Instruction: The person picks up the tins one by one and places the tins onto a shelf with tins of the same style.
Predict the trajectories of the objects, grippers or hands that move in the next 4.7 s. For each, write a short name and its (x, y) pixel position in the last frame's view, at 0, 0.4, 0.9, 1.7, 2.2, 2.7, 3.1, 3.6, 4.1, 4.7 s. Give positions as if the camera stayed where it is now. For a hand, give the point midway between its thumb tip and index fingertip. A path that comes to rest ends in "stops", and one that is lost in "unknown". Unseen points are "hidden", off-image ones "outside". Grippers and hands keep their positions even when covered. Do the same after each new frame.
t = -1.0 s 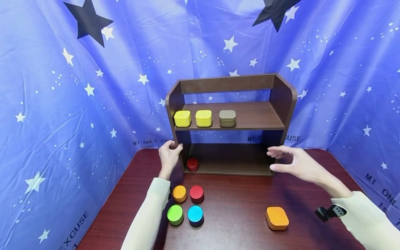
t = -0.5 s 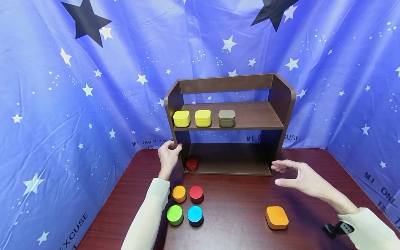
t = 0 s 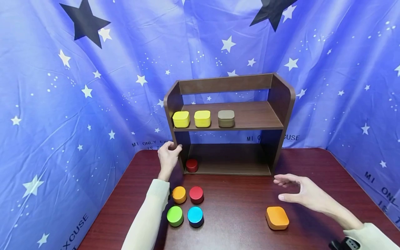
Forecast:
orange square tin: (277, 217) (277, 217) (277, 217) (277, 217) (277, 217) (277, 218) (277, 218) (276, 215) (275, 210) (273, 203)
right hand: (281, 189) (283, 199) (284, 209) (284, 216) (282, 218) (282, 219) (282, 218) (281, 216) (280, 210) (278, 204)

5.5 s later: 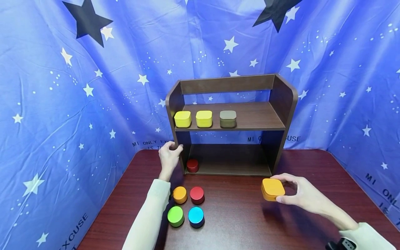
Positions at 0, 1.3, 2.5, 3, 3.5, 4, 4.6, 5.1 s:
orange square tin: (273, 190) (268, 160) (262, 132) (258, 124) (257, 120) stops
right hand: (277, 191) (272, 160) (267, 130) (262, 121) (262, 117) stops

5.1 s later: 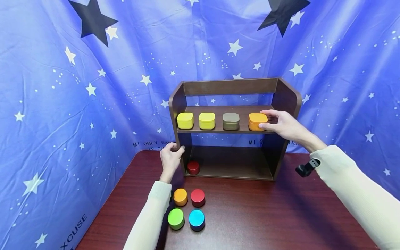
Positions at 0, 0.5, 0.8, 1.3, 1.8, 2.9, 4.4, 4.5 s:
right hand: (263, 119) (263, 119) (265, 119) (268, 121) (273, 128) (268, 149) (227, 181) (226, 182)

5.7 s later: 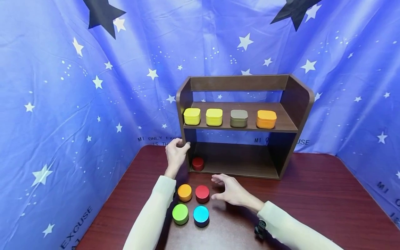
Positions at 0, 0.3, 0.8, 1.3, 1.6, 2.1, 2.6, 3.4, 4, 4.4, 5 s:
red round tin: (202, 194) (202, 194) (202, 194) (202, 194) (203, 194) (202, 193) (203, 193) (207, 185) (211, 175) (213, 170) (214, 165)
right hand: (215, 188) (212, 190) (209, 192) (207, 194) (205, 194) (205, 194) (205, 194) (210, 186) (213, 176) (215, 169) (218, 165)

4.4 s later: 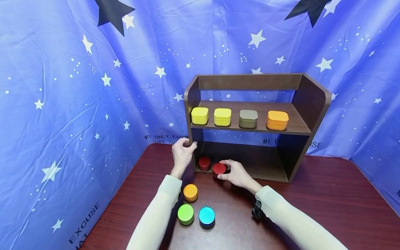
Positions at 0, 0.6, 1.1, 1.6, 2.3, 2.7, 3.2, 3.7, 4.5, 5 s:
right hand: (222, 170) (225, 165) (226, 165) (225, 166) (228, 165) (229, 166) (225, 170) (222, 178) (217, 191) (213, 198)

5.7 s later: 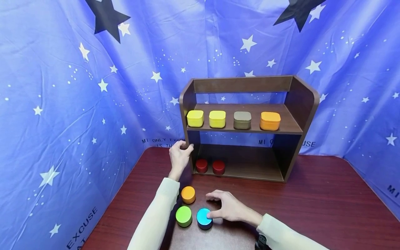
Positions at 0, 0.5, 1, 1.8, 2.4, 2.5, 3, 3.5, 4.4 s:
blue round tin: (204, 218) (204, 218) (204, 218) (204, 218) (204, 218) (204, 218) (204, 218) (206, 216) (212, 208)
right hand: (208, 207) (207, 211) (206, 217) (207, 221) (206, 221) (206, 221) (206, 222) (208, 219) (214, 209)

